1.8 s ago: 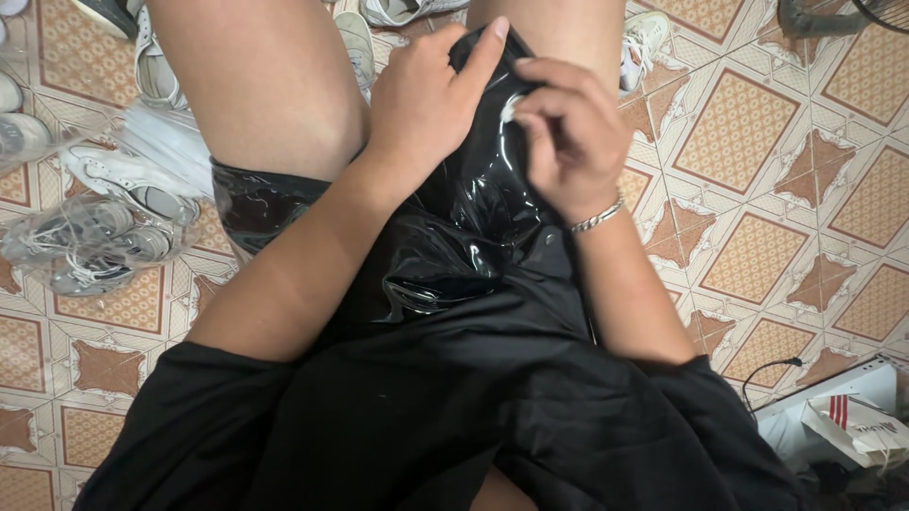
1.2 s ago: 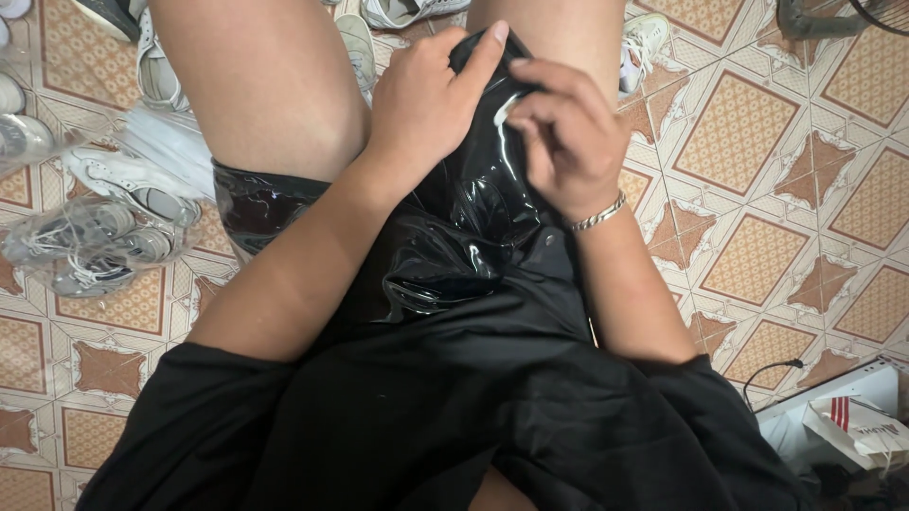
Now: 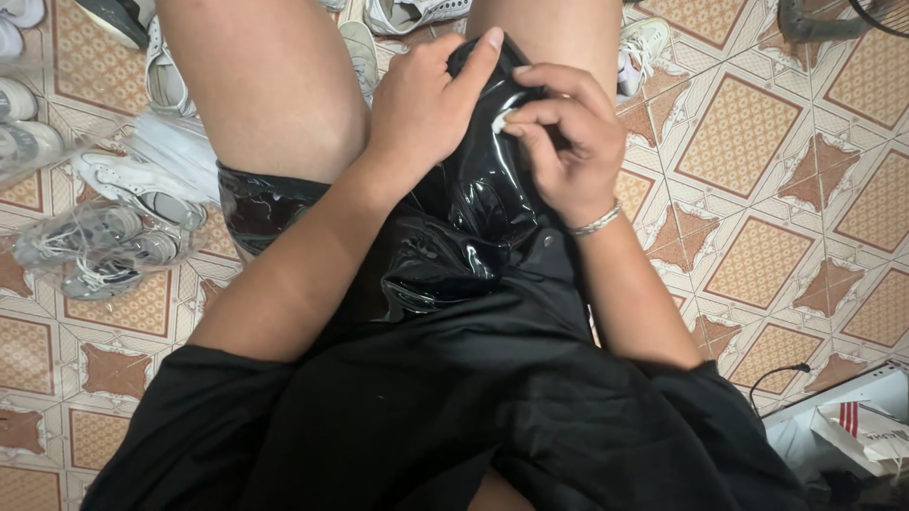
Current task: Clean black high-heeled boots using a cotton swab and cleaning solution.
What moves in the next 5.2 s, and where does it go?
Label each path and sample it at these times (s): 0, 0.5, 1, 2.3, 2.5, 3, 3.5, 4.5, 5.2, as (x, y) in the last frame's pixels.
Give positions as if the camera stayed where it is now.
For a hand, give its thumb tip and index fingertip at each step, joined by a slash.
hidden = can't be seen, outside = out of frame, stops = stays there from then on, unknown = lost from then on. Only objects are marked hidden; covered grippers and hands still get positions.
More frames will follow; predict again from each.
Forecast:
small white cotton swab: (500, 124) (595, 87) hidden hidden hidden hidden hidden (518, 103) (506, 107)
left hand: (494, 40)/(471, 75) (494, 31)/(462, 79) (494, 23)/(482, 59) (493, 31)/(472, 71) stops
right hand: (509, 117)/(519, 114) (594, 91)/(601, 87) (548, 130)/(527, 101) (544, 119)/(526, 107) (544, 120)/(526, 106) (545, 120)/(530, 105) (544, 119)/(528, 107) (533, 97)/(542, 95) (516, 101)/(520, 104)

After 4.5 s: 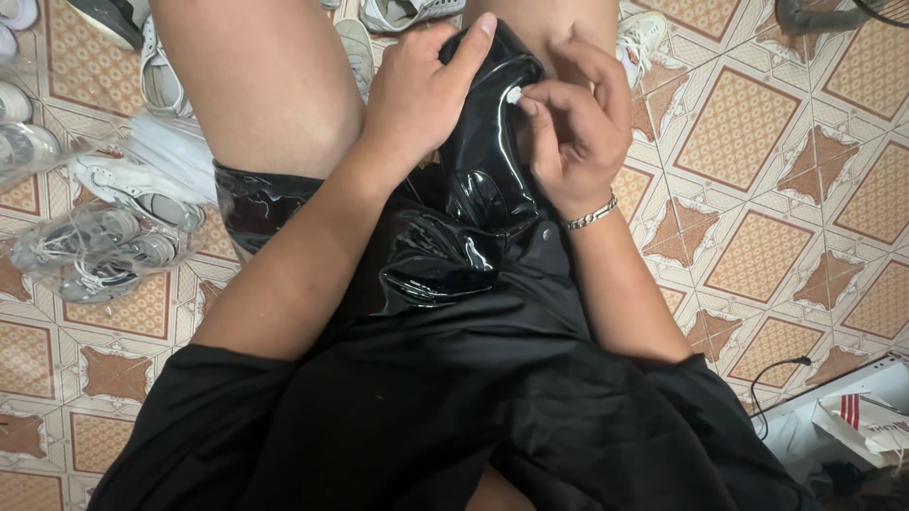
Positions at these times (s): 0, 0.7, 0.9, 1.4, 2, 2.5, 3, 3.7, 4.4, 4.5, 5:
small white cotton swab: (514, 95) (501, 99) (489, 100) (544, 137) (552, 97) (587, 93) (531, 114) (500, 114) (543, 94) (512, 122) (506, 108)
right hand: (529, 89)/(538, 86) (512, 93)/(516, 95) (516, 91)/(517, 93) (546, 138)/(550, 144) (561, 103)/(571, 105) (589, 90)/(606, 83) (547, 119)/(553, 111) (519, 109)/(526, 105) (550, 94)/(555, 93) (537, 121)/(530, 119) (504, 116)/(515, 113)

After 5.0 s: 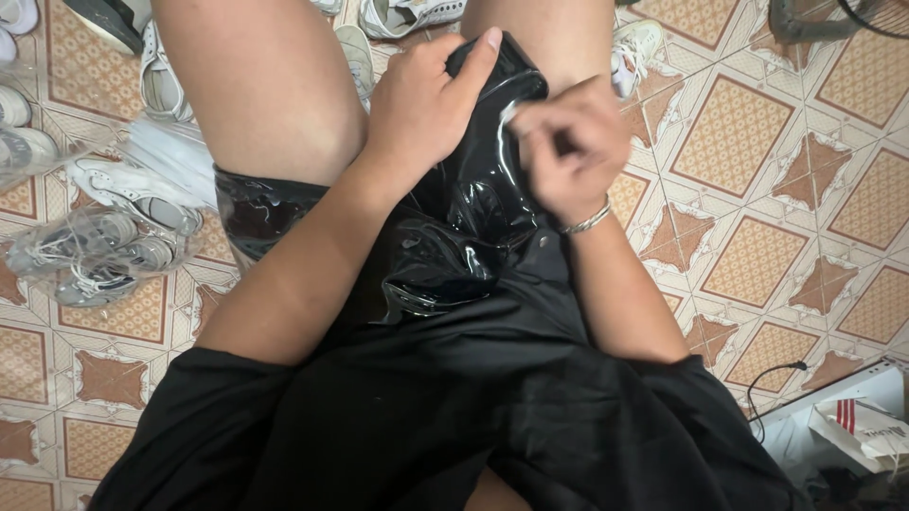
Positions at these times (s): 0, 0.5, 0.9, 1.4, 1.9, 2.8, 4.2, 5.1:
glossy black high-heeled boot: (469, 216) (465, 214) (467, 216) (466, 216) (469, 214) (403, 230) (426, 223) (413, 210)
small white cotton swab: (508, 114) (506, 129) (521, 122) (512, 120) (521, 121) (627, 114) (601, 115) (516, 128)
left hand: (496, 37)/(473, 68) (491, 31)/(463, 78) (492, 33)/(466, 78) (492, 34)/(467, 74) (494, 34)/(476, 60) (364, 250)/(372, 233) (393, 231)/(414, 218) (374, 215)/(411, 194)
right hand: (507, 121)/(518, 118) (513, 132)/(521, 128) (521, 123)/(530, 117) (520, 119)/(528, 112) (523, 122)/(532, 116) (633, 122)/(624, 113) (597, 120)/(608, 107) (538, 119)/(541, 119)

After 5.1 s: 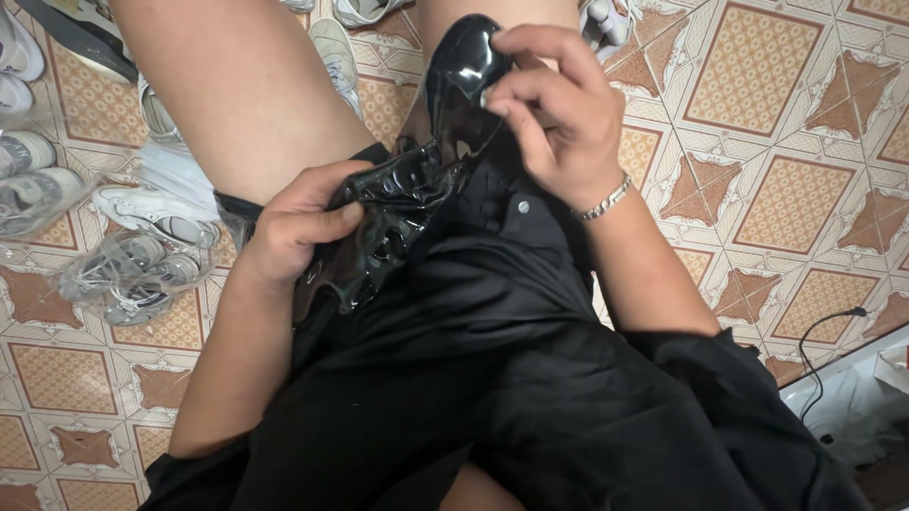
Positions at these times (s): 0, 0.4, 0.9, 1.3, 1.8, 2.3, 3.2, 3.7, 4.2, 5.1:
glossy black high-heeled boot: (398, 202) (401, 204) (393, 197) (398, 204) (418, 222) (424, 221) (416, 213) (419, 219) (415, 210) (415, 209)
small white cotton swab: (486, 99) (497, 103) (511, 108) (523, 112) (507, 101) (508, 111) hidden hidden hidden (529, 111)
left hand: (358, 212)/(395, 186) (364, 214)/(396, 185) (353, 210)/(391, 180) (355, 216)/(392, 191) (383, 236)/(409, 203) (395, 232)/(418, 203) (396, 230)/(417, 217) (394, 233)/(415, 221) (394, 230)/(414, 221) (383, 227)/(409, 206)
right hand: (507, 86)/(509, 85) (508, 100)/(514, 102) (509, 93)/(512, 96) (527, 114)/(539, 113) (517, 111)/(521, 99) (529, 106)/(522, 97) (527, 106)/(514, 93) (532, 118)/(520, 109) (533, 103)/(521, 92) (537, 108)/(544, 103)

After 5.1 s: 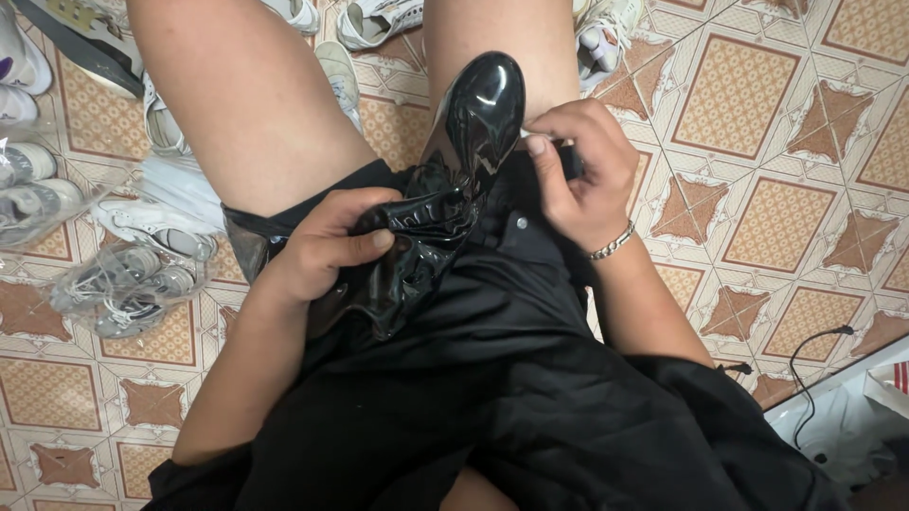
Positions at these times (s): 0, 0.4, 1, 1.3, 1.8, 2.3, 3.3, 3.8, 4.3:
glossy black high-heeled boot: (418, 224) (412, 221) (379, 200) (364, 194) (359, 189) (354, 180) (356, 181) (482, 141) (488, 165)
small white cotton swab: (527, 133) (522, 117) (514, 92) (450, 129) (459, 135) (461, 143) (554, 76) (728, 42) (757, 53)
left hand: (387, 241)/(412, 222) (385, 240)/(408, 228) (339, 198)/(381, 166) (327, 190)/(368, 150) (317, 174)/(355, 136) (311, 184)/(346, 135) (334, 176)/(358, 132) (421, 115)/(456, 65) (401, 170)/(381, 161)
right hand: (534, 131)/(540, 126) (541, 141)/(518, 118) (523, 100)/(536, 85) (465, 128)/(466, 125) (459, 151)/(459, 151) (488, 123)/(490, 125) (557, 86)/(559, 82) (744, 53)/(696, 62) (771, 60)/(749, 56)

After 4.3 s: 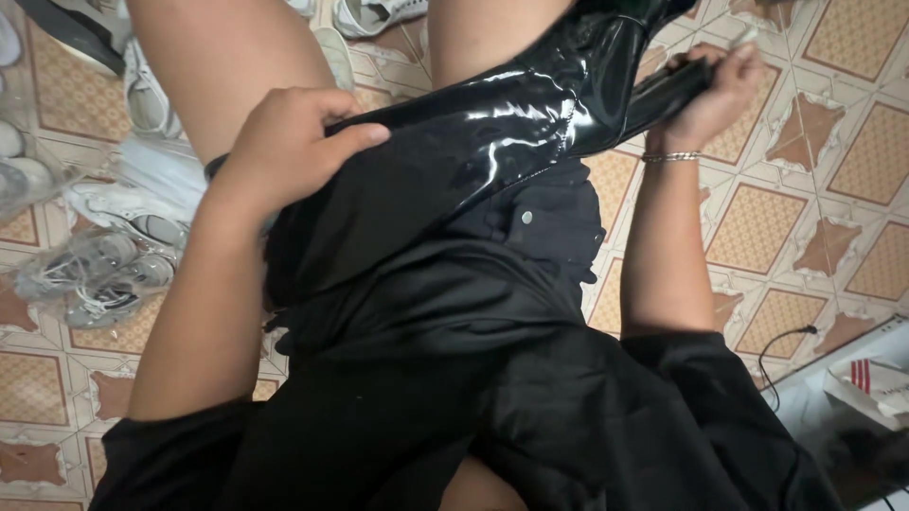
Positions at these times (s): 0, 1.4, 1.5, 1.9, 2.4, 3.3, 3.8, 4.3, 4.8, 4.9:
glossy black high-heeled boot: (476, 142) (399, 147) (401, 142) (407, 140) (439, 134) (419, 141) stops
small white cotton swab: (744, 38) (558, 112) (564, 116) (558, 114) (522, 140) (524, 147) (538, 133) stops
left hand: (385, 139)/(365, 130) (501, 155)/(531, 71) (494, 160)/(524, 76) (493, 163)/(518, 68) (488, 169)/(518, 71) (514, 162)/(545, 108) stops
right hand: (758, 46)/(736, 42) (563, 113)/(570, 110) (571, 118)/(577, 117) (568, 115)/(569, 111) (534, 142)/(535, 144) (536, 149)/(545, 152) (558, 133)/(554, 138) (557, 129)/(560, 131) (557, 127)/(556, 129) (545, 140)/(545, 141)

